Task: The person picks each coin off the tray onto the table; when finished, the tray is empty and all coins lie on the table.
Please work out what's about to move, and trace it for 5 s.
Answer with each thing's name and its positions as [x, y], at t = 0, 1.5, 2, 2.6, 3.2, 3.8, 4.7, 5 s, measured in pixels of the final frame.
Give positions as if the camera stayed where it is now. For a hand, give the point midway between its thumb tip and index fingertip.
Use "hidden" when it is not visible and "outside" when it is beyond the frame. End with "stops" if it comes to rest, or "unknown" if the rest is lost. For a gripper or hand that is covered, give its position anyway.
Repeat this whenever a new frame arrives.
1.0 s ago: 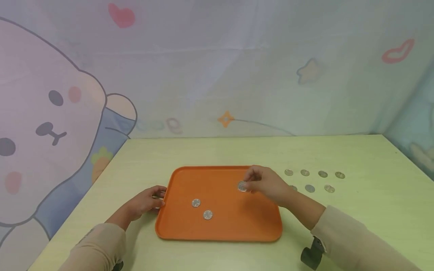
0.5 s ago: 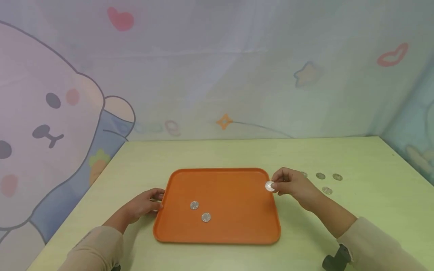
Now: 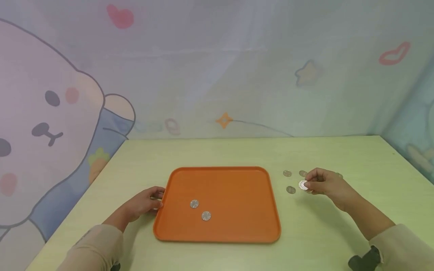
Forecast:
silver coin: [304, 184] hidden hidden [349, 191] stops

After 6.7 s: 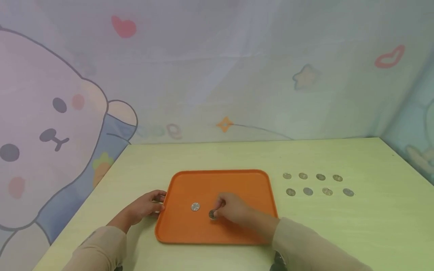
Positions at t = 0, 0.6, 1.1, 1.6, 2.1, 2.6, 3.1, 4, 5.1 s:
silver coin: [213, 215] [237, 204] [268, 197] [287, 199] [298, 204] [297, 208] stops
right hand: [214, 207] [237, 199] [266, 192] [283, 193] [293, 198] [291, 203] [290, 204] [274, 195] [219, 197]

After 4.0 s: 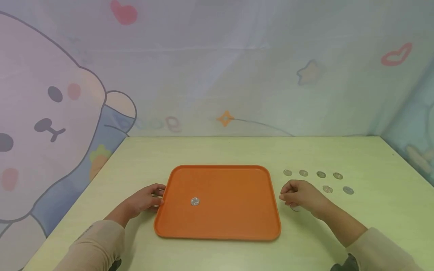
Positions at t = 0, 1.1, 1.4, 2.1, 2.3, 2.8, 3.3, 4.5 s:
silver coin: [195, 201] [195, 201] [195, 201] [195, 202] [194, 203] [197, 203] [203, 202] [259, 201]
right hand: [275, 192] [220, 193] [208, 196] [195, 197] [195, 198] [199, 195] [203, 195] [254, 194]

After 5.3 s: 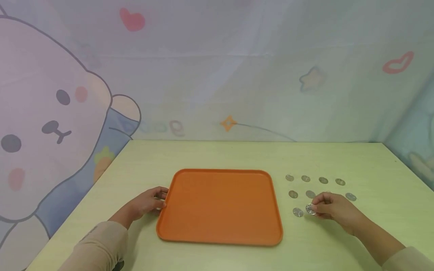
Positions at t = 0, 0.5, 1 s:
silver coin: [311, 209] [319, 213] [318, 214]
right hand: [303, 202] [311, 206] [311, 206]

